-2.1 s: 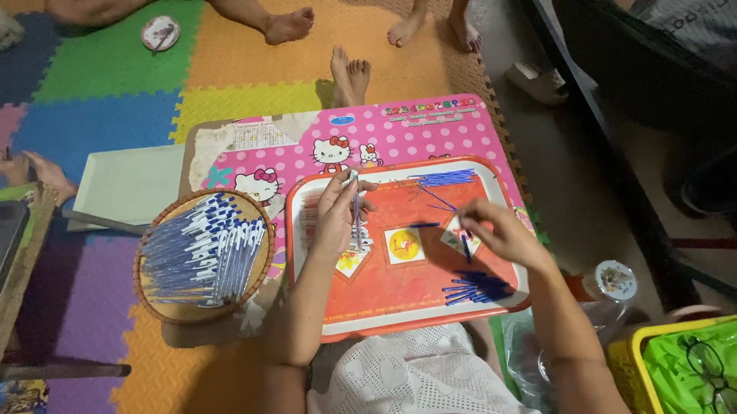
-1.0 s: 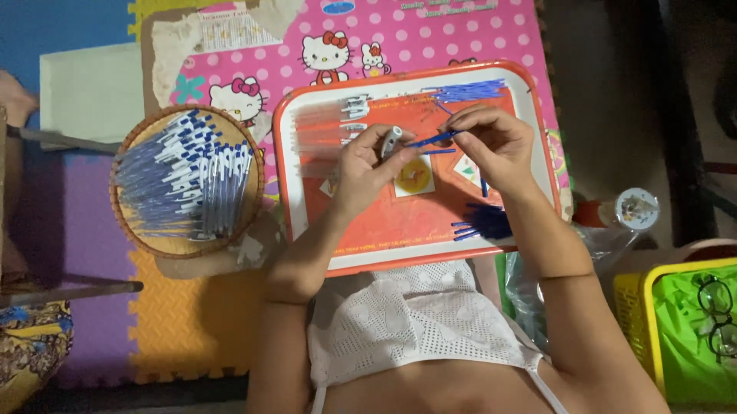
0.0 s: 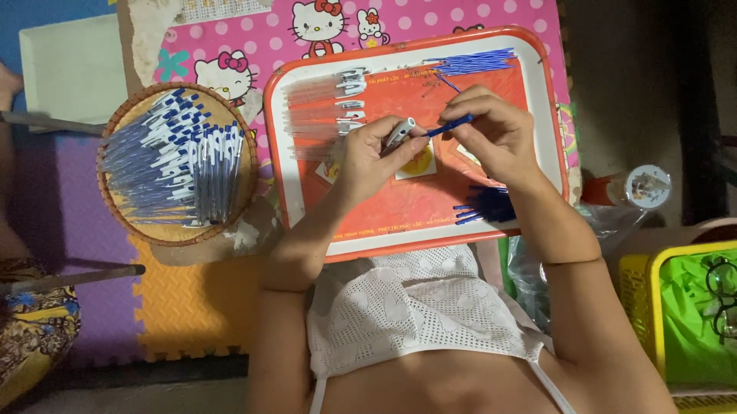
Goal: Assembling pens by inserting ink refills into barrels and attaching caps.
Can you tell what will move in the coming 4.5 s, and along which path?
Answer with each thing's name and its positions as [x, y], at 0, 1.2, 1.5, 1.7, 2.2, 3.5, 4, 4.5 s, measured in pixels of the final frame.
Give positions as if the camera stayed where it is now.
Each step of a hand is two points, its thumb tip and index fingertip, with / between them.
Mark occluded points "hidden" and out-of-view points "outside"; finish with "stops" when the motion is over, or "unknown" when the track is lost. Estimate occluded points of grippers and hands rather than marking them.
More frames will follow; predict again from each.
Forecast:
clear pen barrel with white clip: [393, 140] [423, 157] [430, 153] [429, 152] [435, 156] [429, 155] [431, 125] [428, 141]
blue pen plunger cap: [449, 125] [456, 120] [471, 107] [458, 108] [470, 113] [458, 115] [448, 91] [453, 119]
left hand: [421, 141]/[423, 135] [432, 159]/[448, 152] [428, 168]/[450, 156] [428, 163]/[451, 150] [437, 174]/[459, 160] [432, 168]/[452, 158] [431, 143]/[441, 125] [429, 142]/[439, 142]
right hand: [452, 126]/[447, 115] [446, 123]/[441, 120] [462, 114]/[463, 85] [450, 118]/[440, 88] [478, 112]/[476, 103] [461, 119]/[454, 108] [408, 136]/[409, 115] [456, 109]/[421, 140]

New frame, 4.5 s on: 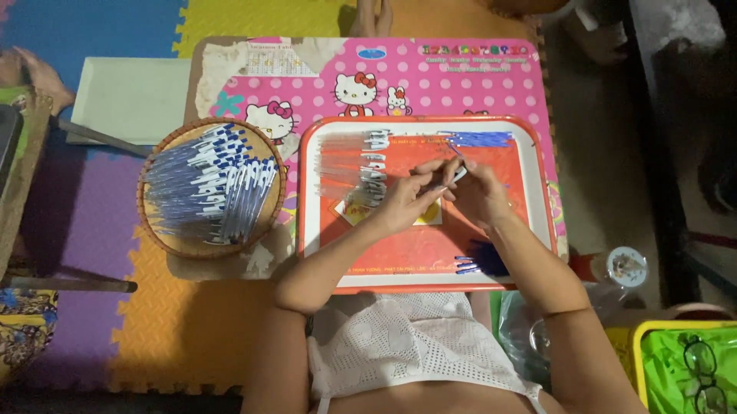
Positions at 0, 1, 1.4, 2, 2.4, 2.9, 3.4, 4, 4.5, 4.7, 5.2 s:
clear pen barrel with white clip: [443, 183] [451, 182] [445, 178] [449, 176] [444, 172] [436, 142] [222, 187] [225, 184] hidden hidden hidden
blue pen plunger cap: [465, 168] [475, 164] [471, 156] [471, 154] [465, 145] [456, 115] hidden hidden hidden hidden hidden
thin blue ink refill: [464, 145] [464, 145] [464, 145] [464, 145] [464, 145] [464, 145] [464, 145] [464, 145] [464, 145] [468, 146] [449, 159]
left hand: [443, 186]/[451, 187] [451, 188]/[459, 183] [448, 194]/[442, 214] [457, 180]/[452, 192] [445, 187]/[455, 175] [432, 160]/[442, 143] [227, 189]/[213, 170] [239, 188]/[225, 169] [351, 178]/[353, 158] [359, 164]/[358, 141] [393, 136]/[396, 106]
right hand: [470, 158]/[440, 180] [487, 154]/[455, 179] [439, 183]/[445, 167] [481, 145]/[445, 170] [439, 171]/[441, 150] [468, 157]/[473, 115] [454, 153]/[452, 115] [535, 115]/[540, 81] [493, 184]/[505, 171] [492, 187]/[496, 173] [479, 173]/[475, 166]

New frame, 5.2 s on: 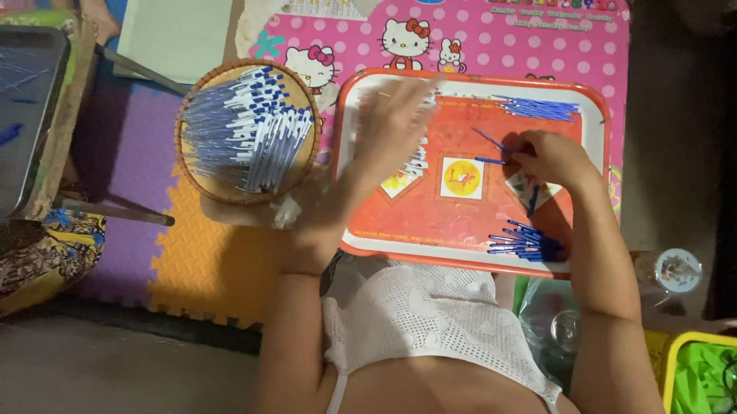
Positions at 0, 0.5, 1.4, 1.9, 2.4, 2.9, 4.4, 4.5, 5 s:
thin blue ink refill: [493, 141] [520, 129] [587, 90] [548, 134] [527, 137] [500, 137] [547, 113] [550, 112] [543, 119]
left hand: [433, 109]/[443, 75] [476, 162]/[478, 164] [429, 128]/[425, 128] [486, 148]/[490, 135] [477, 149]/[484, 137] [477, 147]/[483, 138] [404, 144]/[413, 134] [418, 131]/[433, 107] [482, 152]/[494, 124]
right hand: [522, 159]/[518, 151] [529, 140]/[530, 135] [640, 72]/[622, 74] [626, 127]/[608, 123] [588, 126]/[573, 125] [530, 123]/[504, 128] [563, 109]/[547, 104] stops

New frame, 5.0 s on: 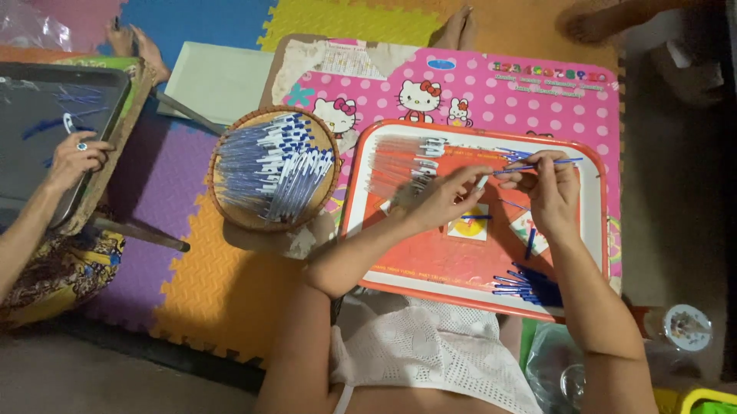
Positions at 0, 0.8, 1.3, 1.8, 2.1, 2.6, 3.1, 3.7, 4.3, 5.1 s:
thin blue ink refill: [534, 167] [518, 173] [444, 120] [503, 139] [497, 173] hidden hidden hidden hidden hidden
clear pen barrel with white clip: [466, 193] [471, 193] [401, 147] [451, 158] [470, 194] [438, 169] [440, 166] [442, 176] [438, 186] [464, 206]
blue pen plunger cap: hidden hidden hidden hidden hidden hidden [511, 267] [515, 209] [486, 193] [514, 185]
left hand: [481, 192]/[491, 169] [472, 192]/[486, 176] [399, 153]/[381, 97] [435, 163]/[441, 157] [474, 193]/[482, 185] [441, 154]/[454, 157] [440, 150]/[457, 152] [443, 160]/[461, 161] [461, 188]/[461, 186] [474, 211]/[487, 210]
right hand: [551, 159]/[537, 158] [524, 168]/[515, 170] [432, 121]/[426, 125] [492, 138]/[483, 138] [505, 166]/[535, 134] [519, 198]/[518, 196] [516, 277]/[513, 258] [518, 219]/[515, 212] [485, 201]/[486, 189] [523, 177]/[521, 177]

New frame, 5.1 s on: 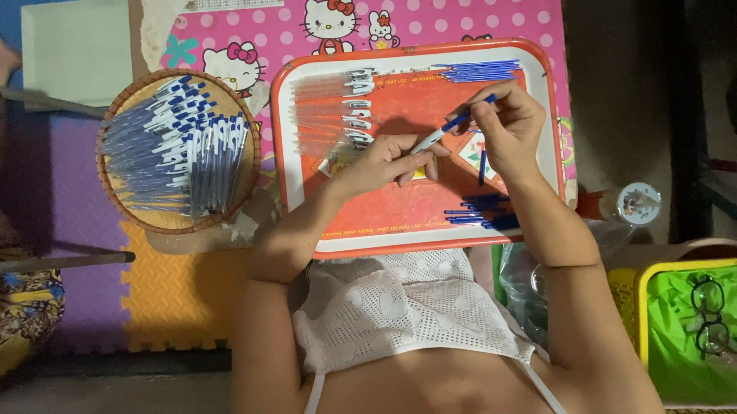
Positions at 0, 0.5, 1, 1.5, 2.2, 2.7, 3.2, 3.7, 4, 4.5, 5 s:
clear pen barrel with white clip: [415, 151] [417, 150] [416, 142] [415, 144] [430, 146] [426, 147] [433, 145] [432, 130] [434, 125] [432, 133] [434, 119]
blue pen plunger cap: [468, 114] [465, 113] [451, 105] [441, 111] [459, 102] [453, 105] [466, 104] [457, 95] [455, 93] [458, 104] [462, 84]
left hand: [427, 156]/[442, 150] [427, 155]/[443, 149] [427, 143]/[441, 143] [426, 146]/[440, 149] [433, 159]/[446, 159] [431, 159]/[444, 159] [436, 159]/[448, 160] [432, 148]/[440, 145] [423, 152]/[427, 156] [434, 145]/[441, 143] [431, 137]/[441, 117]
right hand: [477, 103]/[475, 102] [464, 104]/[468, 107] [444, 105]/[444, 105] [444, 106]/[438, 104] [460, 96]/[457, 87] [453, 109]/[449, 98] [476, 94]/[474, 99] [420, 137]/[436, 78] [417, 126]/[421, 99] [464, 92]/[424, 124] [425, 121]/[426, 103]

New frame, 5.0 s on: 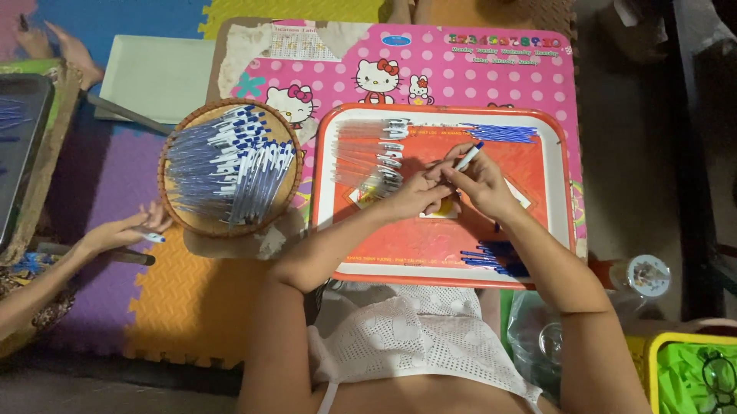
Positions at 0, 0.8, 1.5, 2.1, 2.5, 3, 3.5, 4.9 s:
clear pen barrel with white clip: [454, 171] [450, 171] [453, 164] [479, 149] [462, 135] [458, 154] [253, 176] [254, 173]
blue pen plunger cap: [479, 146] [478, 143] [484, 133] [518, 119] [503, 123] [494, 132] [260, 150] [260, 162]
left hand: [449, 188]/[459, 173] [457, 178]/[448, 182] [458, 179]/[463, 179] [452, 167]/[469, 163] [424, 144]/[452, 130] [436, 171]/[450, 149] [255, 199]/[245, 179] [287, 180]/[280, 172]
right hand: [447, 171]/[449, 156] [465, 159]/[451, 154] [478, 141]/[464, 136] [513, 126]/[500, 118] [515, 117]/[498, 115] [488, 136]/[480, 128] [513, 126]/[511, 115] [488, 185]/[498, 174]

